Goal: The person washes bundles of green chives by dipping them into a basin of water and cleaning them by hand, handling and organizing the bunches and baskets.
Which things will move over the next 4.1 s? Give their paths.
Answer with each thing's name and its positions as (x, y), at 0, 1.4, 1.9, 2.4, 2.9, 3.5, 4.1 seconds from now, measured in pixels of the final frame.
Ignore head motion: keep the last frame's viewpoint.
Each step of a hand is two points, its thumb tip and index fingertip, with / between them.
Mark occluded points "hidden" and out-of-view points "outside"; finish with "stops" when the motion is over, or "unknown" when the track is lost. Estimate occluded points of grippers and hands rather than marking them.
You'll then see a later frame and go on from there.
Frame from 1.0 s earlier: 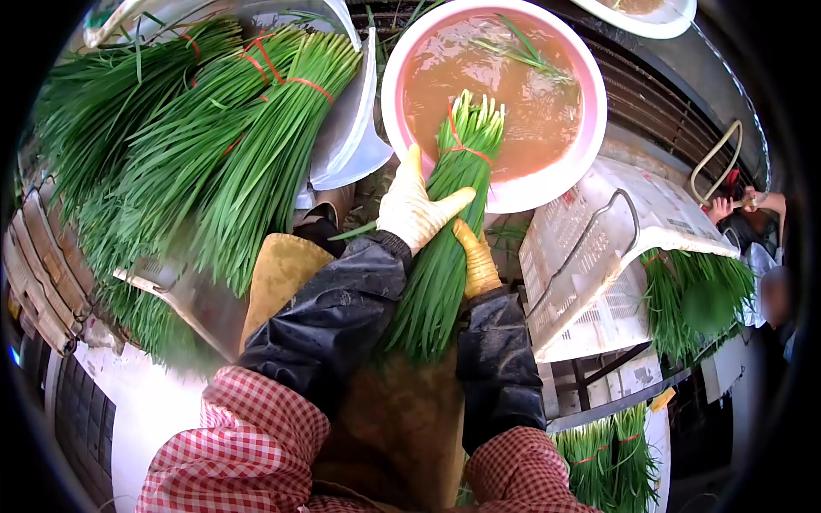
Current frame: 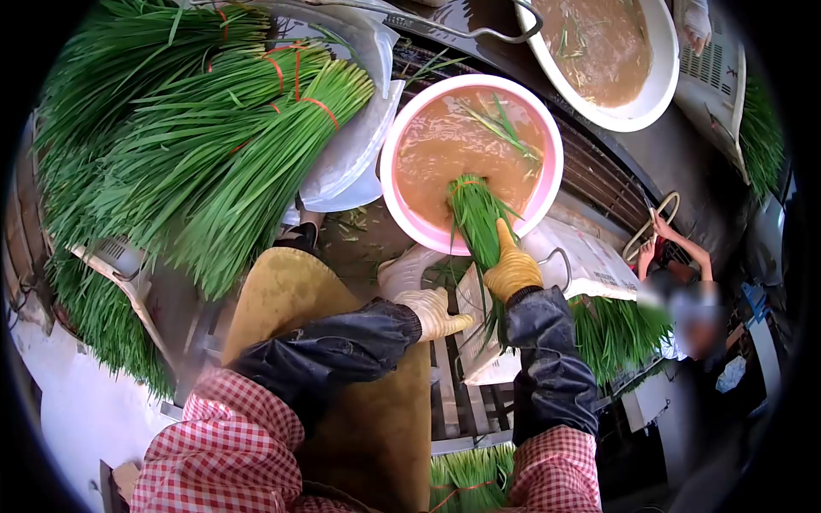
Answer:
banded bundle of green chives: (482, 237) (466, 274) (415, 291) (414, 249) (416, 250) (464, 269) (479, 256)
left hand: (471, 322)/(434, 299) (468, 254)/(447, 240) (426, 290)/(416, 273) (400, 298)/(379, 238) (416, 282)/(385, 235) (476, 276)/(461, 265) (429, 248)/(434, 273)
right hand: (497, 276)/(507, 222) (452, 347)/(493, 301) (436, 338)/(431, 316) (458, 177)/(451, 187) (513, 197)/(507, 191) (446, 338)/(481, 289) (498, 313)/(524, 251)

